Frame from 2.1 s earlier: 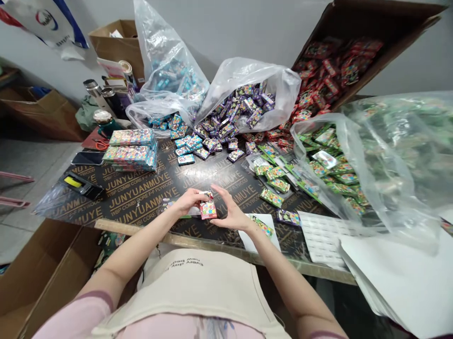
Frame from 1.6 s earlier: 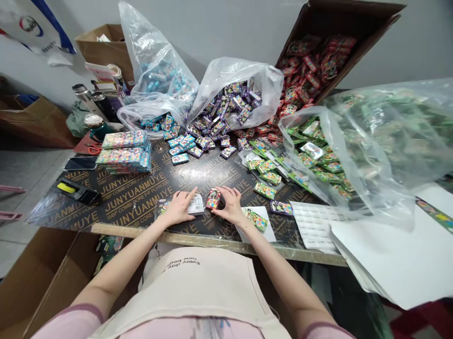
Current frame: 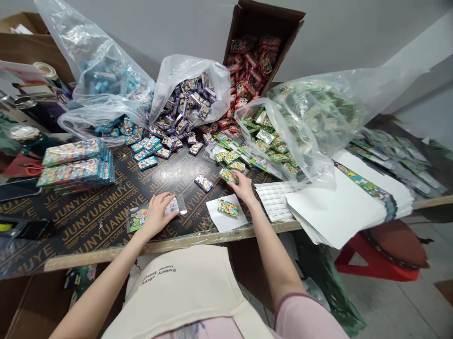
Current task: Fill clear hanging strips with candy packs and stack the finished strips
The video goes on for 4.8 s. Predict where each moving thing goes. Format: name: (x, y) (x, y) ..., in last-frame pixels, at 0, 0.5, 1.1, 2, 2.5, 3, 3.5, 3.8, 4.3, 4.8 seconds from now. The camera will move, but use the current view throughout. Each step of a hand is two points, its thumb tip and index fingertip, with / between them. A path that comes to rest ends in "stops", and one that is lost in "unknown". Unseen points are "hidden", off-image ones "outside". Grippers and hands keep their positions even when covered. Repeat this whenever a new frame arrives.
clear hanging strip with green header: (156, 213) (150, 213) (150, 212) (163, 203) (173, 209) (175, 210) (177, 211) (180, 212) stops
green candy pack: (229, 175) (175, 202) (174, 204) hidden hidden hidden hidden hidden hidden hidden
left hand: (178, 209)/(177, 195) (175, 195)/(176, 200) (178, 205)/(180, 203) (171, 200)/(161, 180) (164, 187)/(164, 190) (172, 190)/(169, 191) (172, 191)/(171, 193) (178, 195)/(183, 195) (174, 196)/(187, 192) (175, 195)/(187, 192)
right hand: (228, 180)/(229, 171) (182, 216)/(186, 185) (176, 219)/(172, 189) (180, 189)/(189, 173) (180, 181)/(185, 176) (186, 185)/(183, 184) (181, 187)/(184, 187) (191, 193)/(186, 191) (222, 198)/(223, 198) (225, 192)/(227, 193)

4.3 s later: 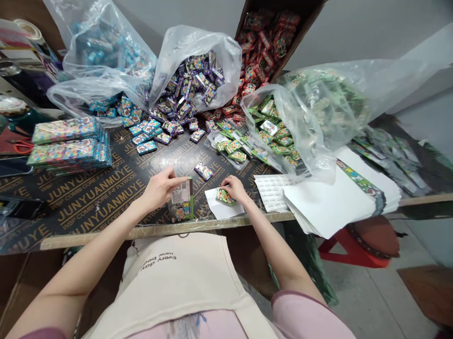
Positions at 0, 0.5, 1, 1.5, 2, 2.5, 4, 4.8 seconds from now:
clear hanging strip with green header: (181, 200) (180, 199) (178, 202) (178, 202) (160, 196) (153, 194) (165, 201) (167, 203)
left hand: (175, 182)/(188, 179) (175, 182)/(187, 179) (175, 184)/(177, 185) (179, 186)/(174, 187) (150, 189)/(149, 172) (167, 209)/(170, 194) (164, 181)/(163, 182) (164, 183)/(164, 185)
right hand: (221, 187)/(222, 188) (225, 181)/(227, 183) (178, 179)/(179, 162) (176, 181)/(174, 165) (216, 174)/(217, 173) (215, 187)/(216, 188) (174, 179)/(180, 165) (177, 181)/(183, 168)

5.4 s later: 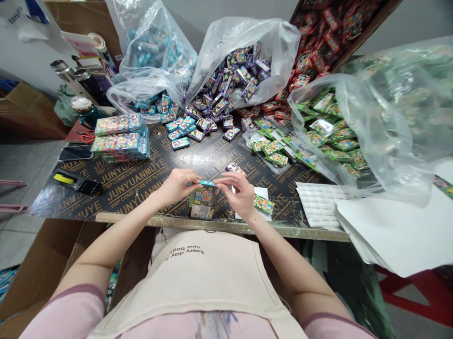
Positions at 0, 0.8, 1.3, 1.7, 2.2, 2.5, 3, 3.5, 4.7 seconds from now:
clear hanging strip with green header: (203, 201) (200, 201) (199, 202) (199, 202) (199, 197) (198, 204) (115, 144) (117, 142) (114, 140)
left hand: (203, 185)/(201, 186) (202, 184)/(201, 185) (200, 184)/(198, 185) (201, 185)/(199, 185) (203, 191)/(198, 181) (194, 218)/(202, 189) (135, 156)/(126, 133) (137, 147)/(139, 137) (203, 194)/(203, 176)
right hand: (217, 185)/(221, 175) (206, 176)/(216, 174) (200, 181)/(200, 165) (201, 180)/(203, 165) (205, 177)/(206, 174) (206, 199)/(199, 198) (216, 189)/(213, 171) (263, 181)/(269, 168) (298, 150)/(297, 159)

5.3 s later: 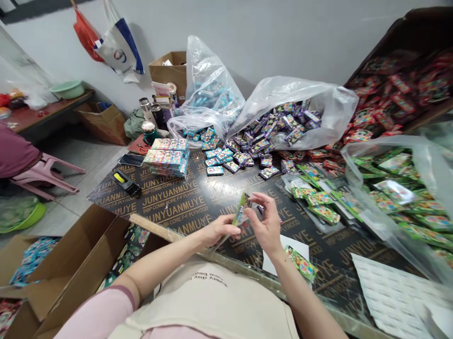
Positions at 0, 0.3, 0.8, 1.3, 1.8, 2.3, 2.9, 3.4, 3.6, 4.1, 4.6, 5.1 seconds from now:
clear hanging strip with green header: (236, 218) (226, 221) (227, 230) (229, 219) (233, 213) (234, 229) (235, 234) (235, 236) (234, 235) (197, 207) (189, 206) (191, 210)
blue candy pack: (214, 170) (214, 170) (214, 170) (214, 170) (214, 170) (214, 170) (214, 170) (214, 170) (214, 170) (214, 170) (211, 206) (228, 215)
left hand: (239, 229)/(248, 221) (229, 230)/(241, 221) (230, 234)/(237, 229) (230, 215)/(228, 223) (231, 219)/(230, 218) (233, 199)/(234, 206) (240, 217)/(238, 213) (238, 223)/(239, 222) (235, 222)/(238, 222) (175, 196)/(174, 196) (209, 195)/(207, 198) (207, 228)/(213, 199)
right hand: (248, 207)/(253, 194) (242, 209)/(251, 197) (239, 232)/(233, 211) (239, 210)/(237, 204) (236, 228)/(238, 214) (260, 211)/(245, 208) (251, 217)/(249, 215) (250, 221)/(248, 220) (251, 227)/(246, 221) (211, 178)/(222, 166) (217, 189)/(209, 200) (223, 223)/(227, 201)

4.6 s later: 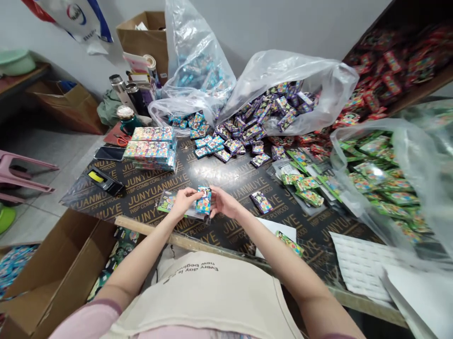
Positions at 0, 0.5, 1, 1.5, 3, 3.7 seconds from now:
purple candy pack: (261, 202) (261, 202) (261, 202) (261, 202) (227, 216) (222, 213)
clear hanging strip with green header: (180, 204) (184, 207) (183, 213) (186, 213) (196, 214) (199, 211)
blue candy pack: (204, 201) (222, 208) (217, 216) (216, 217) hidden hidden
left hand: (202, 193)/(199, 194) (201, 225)/(206, 195) (199, 230)/(208, 197) (200, 227)/(205, 198) (228, 210)/(223, 208) (205, 223)/(210, 194)
right hand: (210, 184)/(202, 196) (218, 219)/(220, 196) (213, 230)/(216, 205) (219, 231)/(216, 208) (228, 232)/(233, 201) (219, 227)/(223, 201)

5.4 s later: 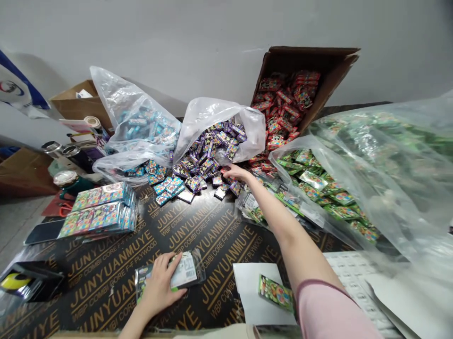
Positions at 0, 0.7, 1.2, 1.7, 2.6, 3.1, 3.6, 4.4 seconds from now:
clear hanging strip with green header: (170, 274) (154, 292) (154, 292) (158, 289) (171, 282) (161, 304) (166, 290) (170, 275)
red candy pack: hidden (198, 266) (192, 312) (201, 268) hidden hidden hidden hidden
green candy pack: hidden (263, 240) (263, 240) (263, 240) (268, 239) (204, 328) (196, 314) (205, 281)
left hand: (180, 288)/(181, 255) (199, 275)/(193, 248) (195, 310)/(189, 310) (182, 303)/(177, 253) (187, 292)/(186, 256) (209, 302)/(202, 306) unknown
right hand: (224, 173)/(223, 164) (198, 251)/(193, 233) (195, 301)/(189, 281) (205, 282)/(202, 254) (259, 235)/(260, 215) (209, 288)/(204, 255) (196, 309)/(184, 270) (210, 286)/(206, 251)

